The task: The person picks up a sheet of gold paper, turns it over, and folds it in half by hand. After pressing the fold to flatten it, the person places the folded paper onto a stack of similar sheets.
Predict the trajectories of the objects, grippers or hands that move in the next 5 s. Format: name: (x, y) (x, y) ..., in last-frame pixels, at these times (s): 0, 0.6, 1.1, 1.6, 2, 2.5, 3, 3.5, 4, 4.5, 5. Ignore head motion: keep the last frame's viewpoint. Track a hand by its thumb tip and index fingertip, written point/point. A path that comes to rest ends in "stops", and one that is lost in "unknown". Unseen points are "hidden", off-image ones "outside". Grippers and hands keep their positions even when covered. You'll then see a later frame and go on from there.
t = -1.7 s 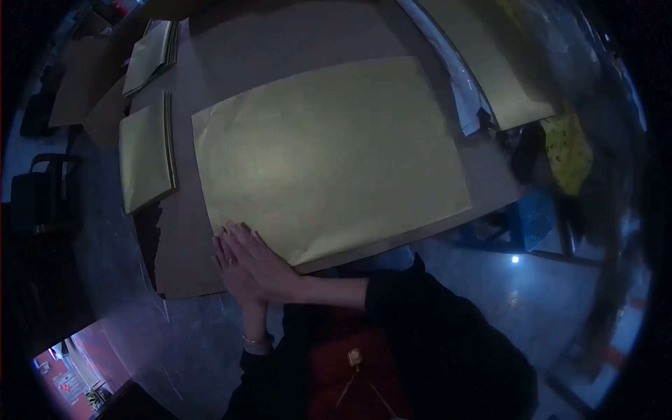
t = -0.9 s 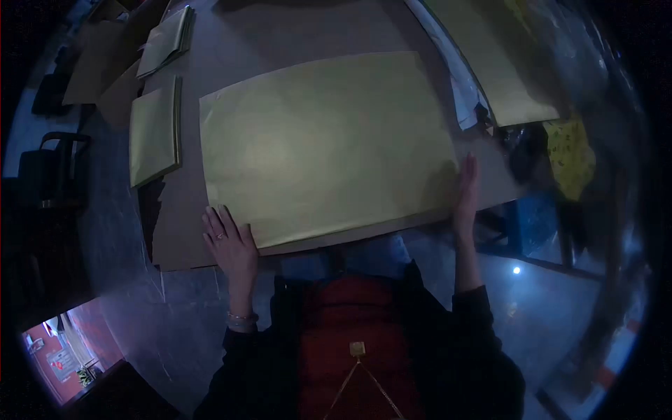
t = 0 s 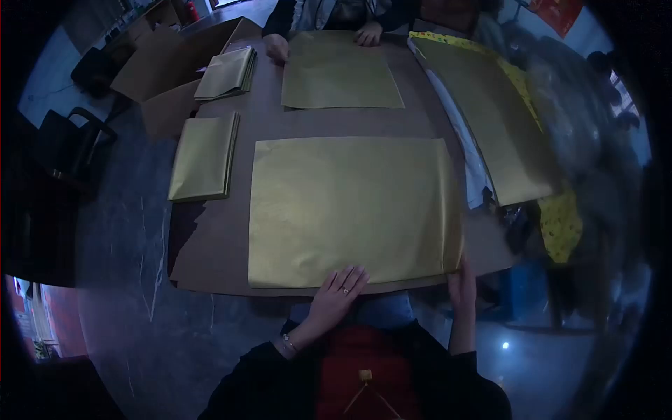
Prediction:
gold paper sheet: (355, 210) (301, 207) (303, 209) (293, 210) (290, 215) (285, 217) (291, 213) (300, 208) stops
left hand: (354, 293)/(365, 274) (356, 297)/(365, 277) (362, 305)/(370, 289) (367, 311)/(373, 289) (366, 310)/(371, 294) (367, 306)/(373, 288) (365, 312)/(365, 294) (271, 294)/(265, 283) (250, 279)/(233, 265) (256, 290)/(240, 275) (258, 290)/(239, 276)
right hand: (468, 257)/(458, 249) (317, 237)/(309, 195) (261, 285)/(243, 266) (261, 285)/(243, 266) (256, 292)/(246, 259) (255, 291)/(245, 259) (256, 293)/(245, 260) (264, 289)/(246, 260) (262, 290)/(247, 265) (261, 292)/(245, 271) (262, 293)/(243, 273)

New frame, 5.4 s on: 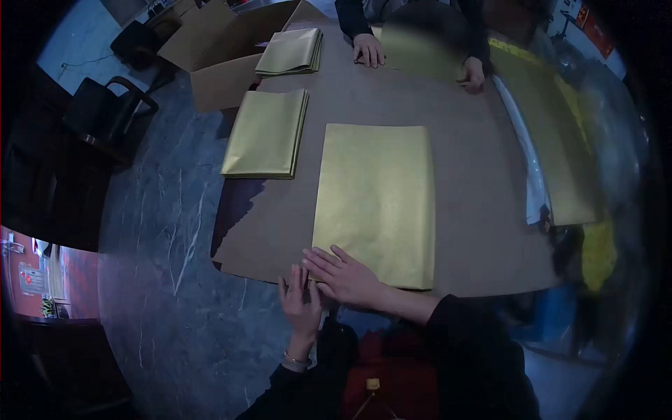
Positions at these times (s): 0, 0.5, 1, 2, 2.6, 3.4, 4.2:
left hand: (314, 284)/(299, 267) (316, 290)/(315, 280) (323, 291)/(320, 280) (404, 307)/(410, 289) (402, 303)/(412, 291) (402, 304)/(411, 292) (402, 301)/(425, 287)
right hand: (318, 287)/(306, 261) (322, 287)/(308, 261) (364, 283)/(359, 251) (406, 278)/(409, 246) (415, 279)/(407, 241) (404, 291)/(392, 252) (422, 105)/(413, 96)

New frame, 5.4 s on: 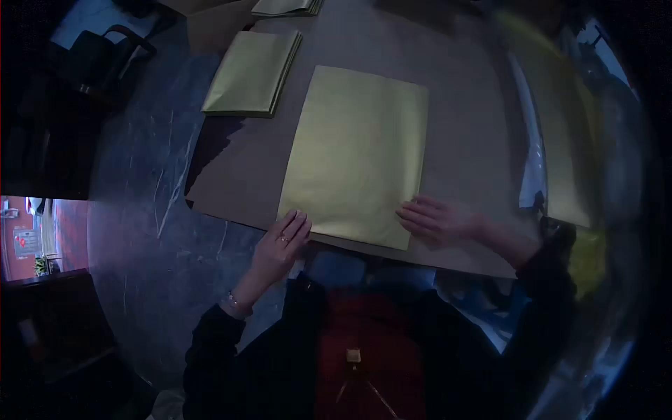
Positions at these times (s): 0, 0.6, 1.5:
gold paper sheet: (359, 153) (395, 181) (413, 166)
left hand: (305, 241)/(309, 221) (321, 258)/(339, 239) (351, 194)/(356, 176)
right hand: (421, 227)/(406, 213) (444, 266)/(435, 255) (455, 219)/(451, 222)

